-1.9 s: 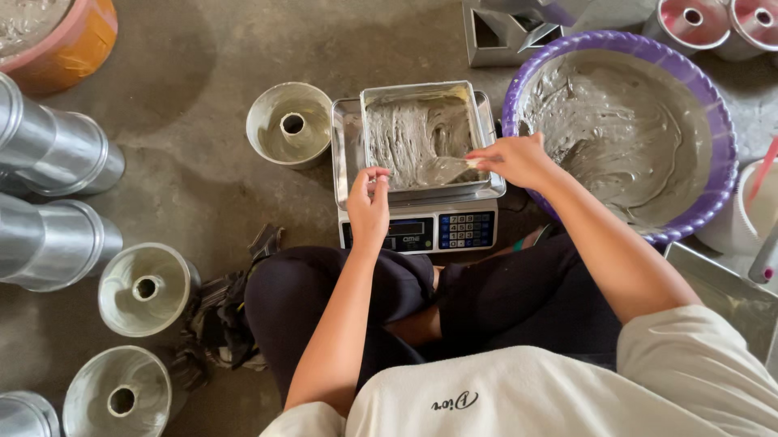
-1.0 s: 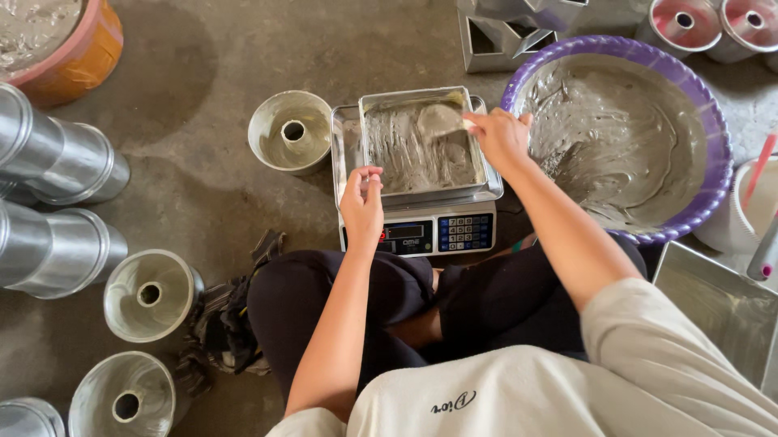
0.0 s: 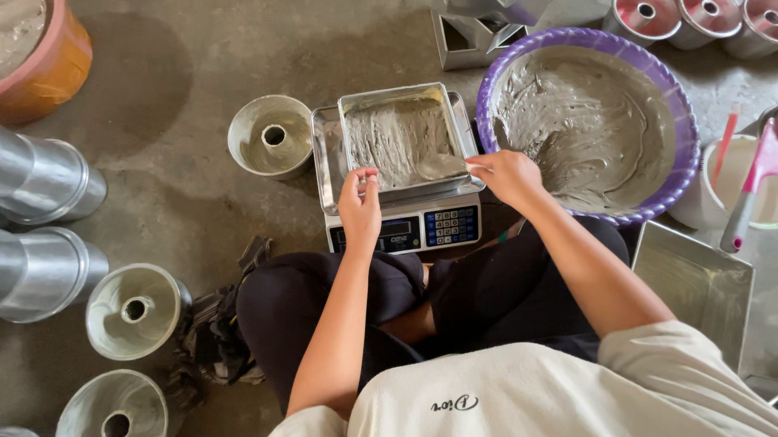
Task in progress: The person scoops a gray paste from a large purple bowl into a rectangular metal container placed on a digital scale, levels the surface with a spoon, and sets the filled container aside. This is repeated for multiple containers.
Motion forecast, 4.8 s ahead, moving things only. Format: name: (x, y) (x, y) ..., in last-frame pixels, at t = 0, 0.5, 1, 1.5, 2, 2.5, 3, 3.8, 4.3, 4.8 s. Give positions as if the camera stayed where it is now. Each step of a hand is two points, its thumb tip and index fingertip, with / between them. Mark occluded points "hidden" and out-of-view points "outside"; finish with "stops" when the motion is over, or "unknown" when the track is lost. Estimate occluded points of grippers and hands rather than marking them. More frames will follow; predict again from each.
spoon with white handle: (453, 166) (432, 120) (460, 170) (443, 131) (454, 117) (498, 96) (523, 128) (473, 98) (621, 88) (602, 89)
square metal pan: (402, 138) (402, 138) (402, 138) (402, 138) (402, 138) (402, 138) (402, 138) (395, 145) (480, 125) (504, 44)
left hand: (373, 177)/(375, 172) (358, 184)/(359, 179) (381, 184)/(383, 178) (339, 197)/(340, 192) (340, 183)/(343, 178) (351, 182)/(354, 177) (338, 167)/(339, 161) (349, 169)/(339, 169) (422, 169)/(416, 170) (454, 46)/(443, 50)
right hand: (470, 170)/(468, 160) (446, 125)/(445, 123) (470, 166)/(473, 169) (468, 131)/(471, 126) (471, 134)/(476, 112) (511, 119)/(521, 103) (532, 135)/(537, 125) (491, 116)/(493, 101) (622, 120)/(634, 106) (595, 116)/(609, 101)

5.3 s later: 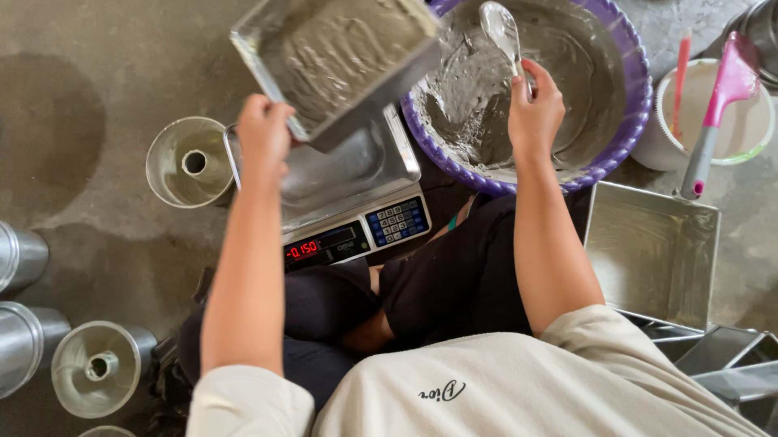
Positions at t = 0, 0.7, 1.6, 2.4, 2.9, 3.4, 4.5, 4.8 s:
spoon with white handle: (509, 49) (474, 35) (678, 158) (769, 209) (501, 123) (376, 99) (401, 143) (396, 143)
square metal pan: (340, 58) (302, 25) (308, 63) stops
square metal pan: (650, 255) (650, 255) (650, 255) (650, 221) (373, 144) (331, 151) (334, 139) (334, 139)
left hand: (285, 112)/(280, 114) (256, 53)/(249, 53) (601, 205)/(603, 205) (612, 186)/(600, 180) (296, 138)/(291, 140) (274, 160)/(267, 164) (406, 244)/(407, 239) (405, 244)/(405, 239)
right hand: (518, 80)/(527, 63) (488, 73)/(495, 53) (663, 181)/(696, 155) (748, 221)/outside (480, 110)/(473, 114) (393, 137)/(393, 103) (405, 159)/(407, 134) (399, 162)/(401, 137)

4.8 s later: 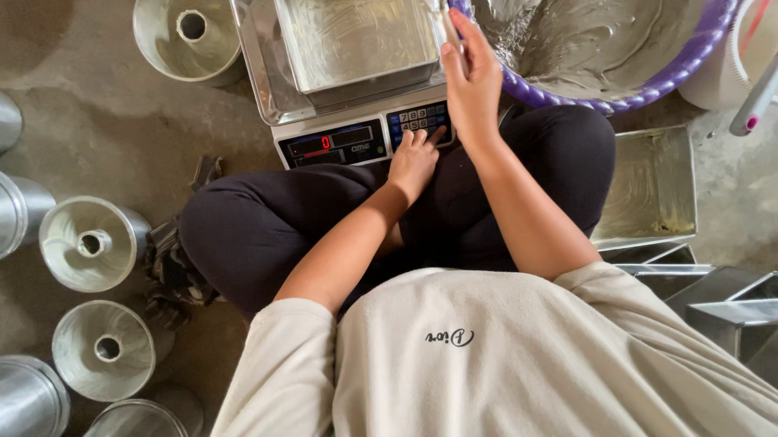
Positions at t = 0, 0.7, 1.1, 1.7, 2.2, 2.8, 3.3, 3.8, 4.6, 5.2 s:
spoon with white handle: (449, 24) outside (538, 36) (507, 15) outside outside (602, 29) (524, 7) outside (605, 60)
left hand: (428, 158)/(427, 154) (284, 86)/(266, 71) (291, 40)/(287, 34) (355, 48)/(345, 30) (352, 72)/(349, 56) (380, 83)/(377, 71) (500, 68)/(503, 57) (475, 64)/(477, 53) (383, 74)/(379, 61) (526, 77)/(527, 68)
right hand: (449, 50)/(456, 17) (617, 22)/(609, 4) (569, 22)/(562, 26) (522, 29)/(517, 30) outside outside (634, 33)/(621, 39) (538, 37)/(528, 33) outside/(444, 1) (642, 57)/(633, 60)

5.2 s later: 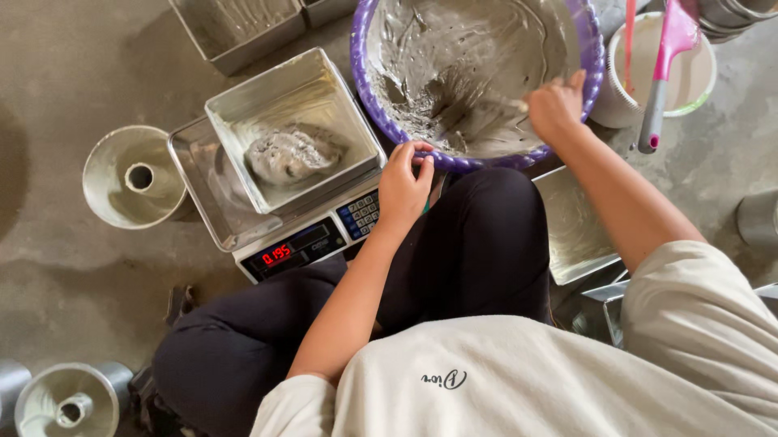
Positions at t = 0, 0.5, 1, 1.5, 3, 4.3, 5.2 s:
spoon with white handle: (504, 109) (429, 90) (275, 109) (410, 45) (430, 69) (432, 62) (435, 122)
left hand: (430, 158)/(429, 150) (410, 160)/(408, 152) (336, 194)/(331, 185) (361, 193)/(358, 184) (388, 176)/(386, 169) (359, 192)/(356, 185) (400, 168)/(399, 162)
right hand: (534, 102)/(528, 105) (450, 110)/(443, 105) (339, 131)/(309, 118) (423, 70)/(420, 54) (452, 97)/(447, 87) (448, 73)/(439, 56) (462, 131)/(456, 129)

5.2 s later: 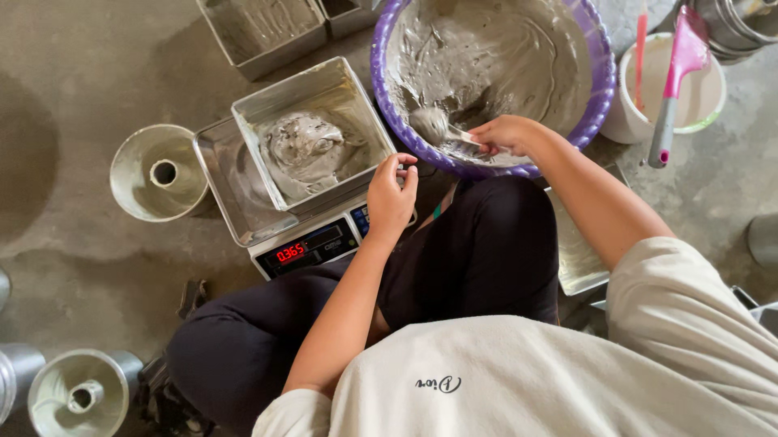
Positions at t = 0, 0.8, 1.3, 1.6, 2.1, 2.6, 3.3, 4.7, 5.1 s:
spoon with white handle: (447, 130) (292, 118) (396, 47) (461, 132) (421, 89) (323, 178) (312, 176) (307, 161) (334, 115)
left hand: (414, 167)/(413, 161) (320, 200)/(313, 191) (339, 210)/(335, 203) (352, 202)/(349, 196) (309, 210)/(305, 202) (241, 226)/(237, 219) (249, 216)/(247, 209) (271, 207)/(268, 200) (290, 205)/(288, 197)
right hand: (473, 138)/(467, 137) (323, 141)/(313, 134) (408, 69)/(399, 55) (477, 131)/(465, 125) (456, 95)/(433, 84) (333, 171)/(334, 169) (325, 175)/(316, 165) (334, 160)/(323, 154) (348, 125)/(344, 113)

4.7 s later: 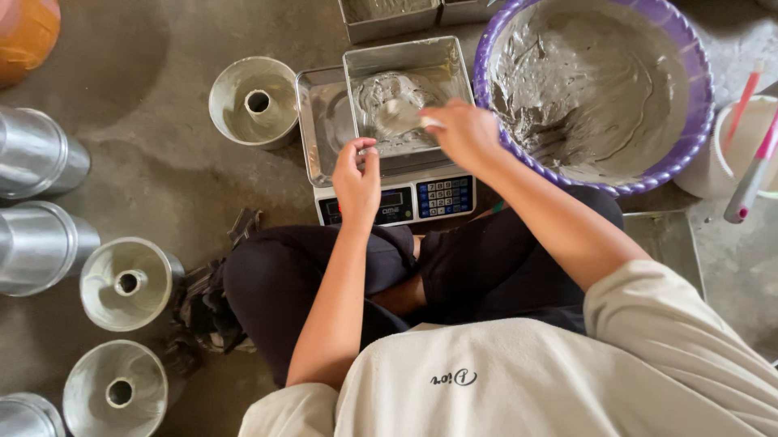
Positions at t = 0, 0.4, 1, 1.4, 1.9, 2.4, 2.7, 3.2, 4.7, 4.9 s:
spoon with white handle: (411, 119) (445, 83) (445, 73) (408, 137) (418, 81) (379, 88) (381, 90) (412, 131) (427, 120) (416, 79)
left hand: (372, 150)/(371, 142) (389, 153)/(388, 145) (380, 152)/(378, 144) (357, 158)/(357, 151) (345, 161)/(345, 154) (340, 160)/(339, 152) (336, 160)/(335, 153) (344, 163)/(342, 154) (374, 156)/(372, 149) (370, 156)/(367, 148)
right hand: (437, 124)/(427, 116) (456, 96)/(454, 85) (461, 76)/(461, 73) (420, 141)/(414, 131) (433, 88)/(432, 84) (388, 93)/(387, 82) (387, 96)/(386, 87) (434, 141)/(423, 129) (449, 122)/(439, 115) (431, 87)/(425, 73)

